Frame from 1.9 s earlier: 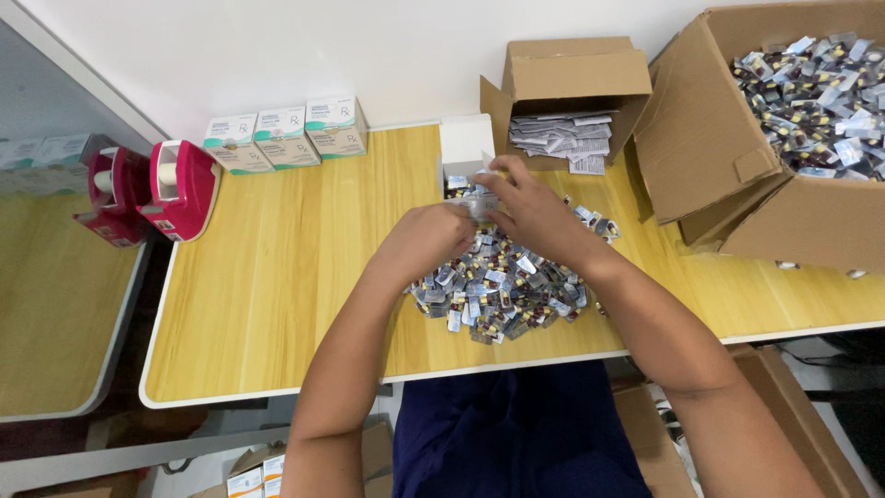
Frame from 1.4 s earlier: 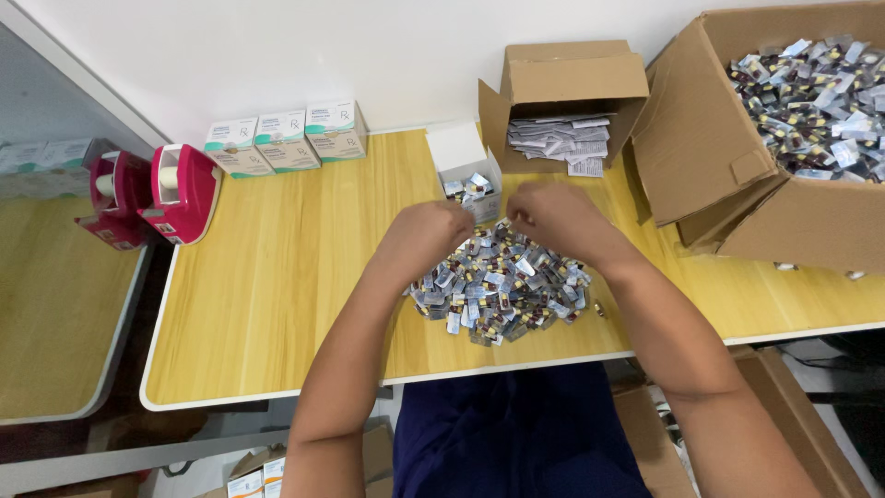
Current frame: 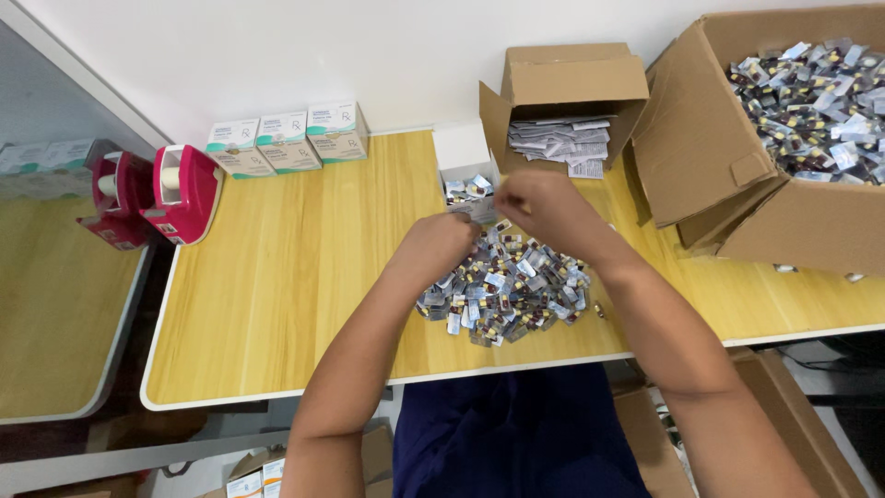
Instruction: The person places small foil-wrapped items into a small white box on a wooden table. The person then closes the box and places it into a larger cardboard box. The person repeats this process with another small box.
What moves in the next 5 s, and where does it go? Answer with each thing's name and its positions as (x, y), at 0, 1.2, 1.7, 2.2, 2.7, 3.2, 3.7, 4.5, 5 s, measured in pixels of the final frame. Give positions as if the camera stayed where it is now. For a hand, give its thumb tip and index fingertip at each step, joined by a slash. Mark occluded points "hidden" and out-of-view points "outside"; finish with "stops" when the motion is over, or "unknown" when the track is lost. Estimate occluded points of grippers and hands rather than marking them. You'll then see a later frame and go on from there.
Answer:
left hand: (474, 251)/(468, 242) (469, 225)/(471, 221) (477, 239)/(458, 235) (471, 243)/(461, 239) (462, 222)/(458, 225) (457, 233)/(457, 236) (463, 201)/(462, 196) (466, 243)/(462, 243) (444, 176)/(443, 175)
right hand: (499, 208)/(501, 201) (503, 250)/(488, 252) (488, 186)/(485, 171) (510, 259)/(507, 249) (488, 183)/(492, 170) (502, 235)/(502, 236) (488, 163)/(488, 158) (491, 237)/(495, 235) (498, 187)/(498, 180)

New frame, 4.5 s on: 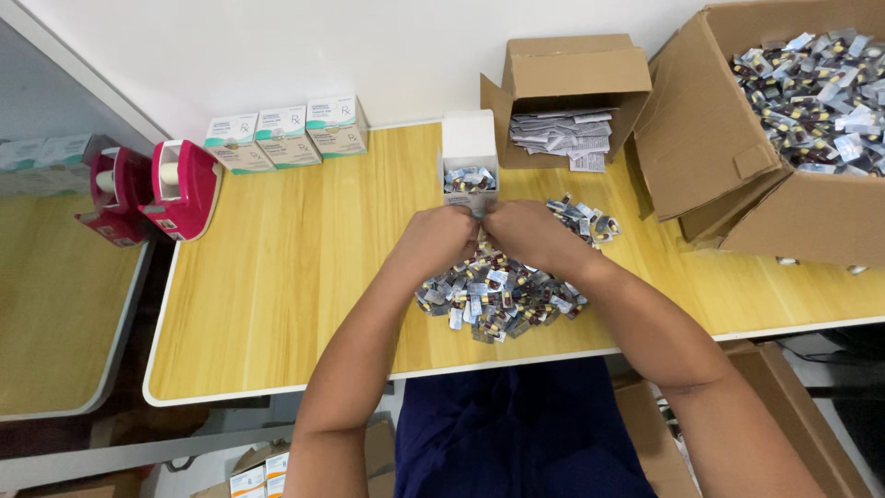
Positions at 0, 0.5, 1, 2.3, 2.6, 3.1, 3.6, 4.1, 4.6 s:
left hand: (468, 239)/(464, 239) (446, 172)/(444, 170) (468, 226)/(471, 225) (474, 255)/(470, 250) (493, 249)/(489, 244) (493, 240)/(495, 241) (473, 179)/(476, 169) (425, 205)/(425, 207) (441, 219)/(439, 221)
right hand: (493, 233)/(496, 231) (500, 183)/(500, 175) (512, 237)/(506, 229) (504, 229)/(501, 228) (495, 171)/(495, 160) (532, 228)/(518, 225) (516, 236)/(511, 235) (511, 229)/(505, 222) (511, 247)/(504, 237)

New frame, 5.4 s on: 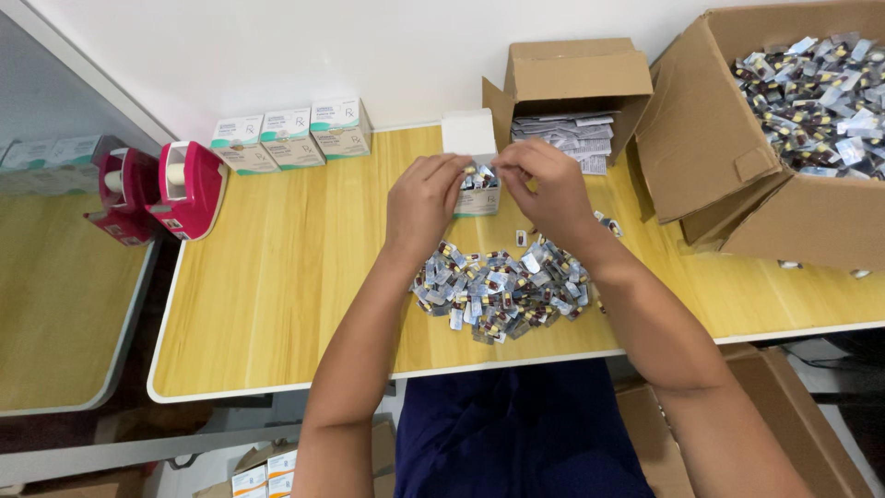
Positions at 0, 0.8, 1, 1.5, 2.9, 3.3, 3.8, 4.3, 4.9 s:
foil-wrapped capsule: (521, 238) (484, 194) (482, 171) hidden hidden hidden hidden hidden hidden
foil-wrapped capsule: hidden hidden hidden hidden (450, 246) (451, 243) (468, 239) (454, 241) (475, 171)
left hand: (464, 175)/(467, 161) (435, 229)/(438, 226) (469, 200)/(468, 191) (452, 265)/(465, 255) (439, 251)/(444, 231) (441, 255)/(448, 222) (459, 243)/(457, 235) (450, 240)/(450, 236) (475, 175)/(468, 171)
right hand: (501, 169)/(500, 162) (493, 196)/(495, 189) (492, 183)/(486, 166) (494, 263)/(494, 263) (492, 178)/(488, 161) (491, 188)/(489, 176) (494, 186)/(496, 177) (509, 251)/(514, 243) (500, 194)/(504, 187)

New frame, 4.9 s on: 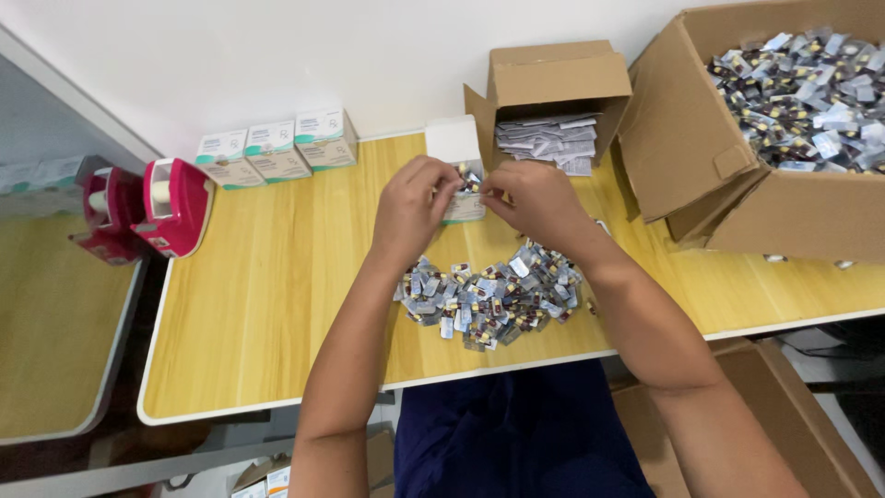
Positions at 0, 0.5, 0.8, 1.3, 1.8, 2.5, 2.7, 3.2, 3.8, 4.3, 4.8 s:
left hand: (458, 184)/(451, 180) (460, 270)/(455, 259) (457, 259)/(457, 256) (445, 181)/(445, 170) (448, 270)/(457, 259) (451, 228)/(456, 223) (441, 195)/(440, 180) (409, 253)/(409, 245) (398, 262)/(395, 257) (430, 186)/(427, 173) (417, 259)/(420, 257)
right hand: (484, 201)/(488, 194) (522, 259)/(523, 249) (507, 251)/(509, 248) (487, 184)/(487, 177) (487, 254)/(476, 247) (510, 211)/(509, 205) (508, 238)/(510, 233) (486, 172)/(487, 160) (514, 236)/(509, 238) (485, 219)/(486, 215) (480, 231)/(480, 225)

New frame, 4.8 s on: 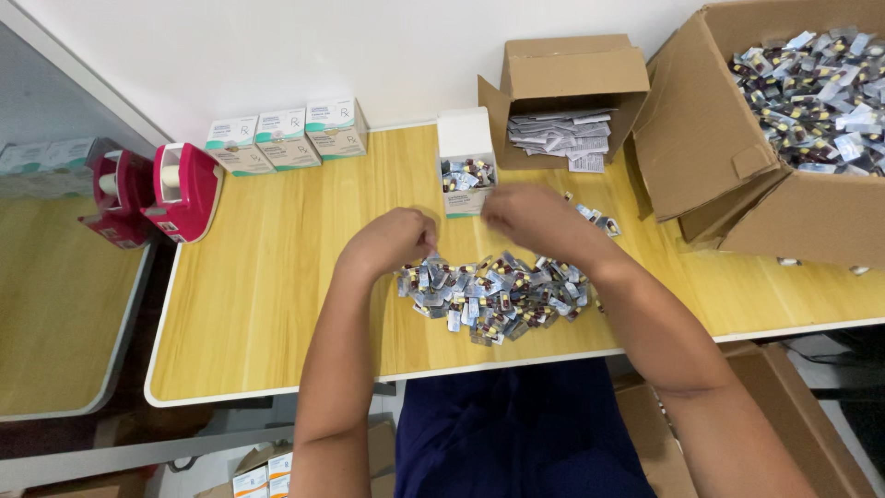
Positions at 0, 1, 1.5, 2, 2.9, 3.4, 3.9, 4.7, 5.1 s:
small white open box: (466, 166) (466, 166) (465, 169) (465, 164) (458, 180) stops
left hand: (424, 250)/(427, 249) (460, 208)/(455, 205) (435, 177)/(434, 167) (442, 167)/(420, 179) (471, 226)/(451, 226) (466, 265)/(463, 260) (456, 194)/(452, 188) (443, 255)/(441, 246) (457, 259)/(448, 248)
right hand: (489, 224)/(489, 217) (503, 252)/(508, 246) (485, 161)/(488, 145) (484, 181)/(504, 158) (518, 242)/(517, 235) (502, 244)/(501, 239) (472, 198)/(474, 160) (483, 260)/(485, 261) (472, 178)/(477, 155)

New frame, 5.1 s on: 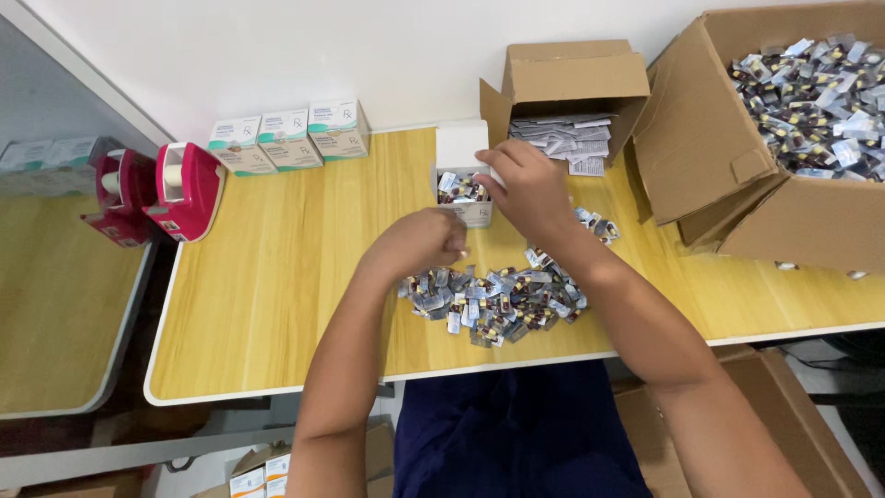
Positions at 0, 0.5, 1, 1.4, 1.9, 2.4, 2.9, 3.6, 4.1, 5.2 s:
left hand: (459, 259)/(450, 249) (438, 175)/(435, 160) (475, 270)/(470, 262) (470, 282)/(476, 274) (469, 280)/(474, 266) (470, 294)/(463, 275) (458, 276)/(467, 265) (452, 189)/(459, 183) (433, 168)/(437, 157) (467, 227)/(473, 222)
right hand: (476, 179)/(481, 156) (524, 184)/(527, 181) (522, 257)/(521, 243) (518, 240)/(513, 239) (495, 193)/(491, 176) (514, 253)/(510, 251) (520, 254)/(512, 250) (517, 239)/(507, 237) (486, 169)/(488, 140) (490, 188)/(486, 166)

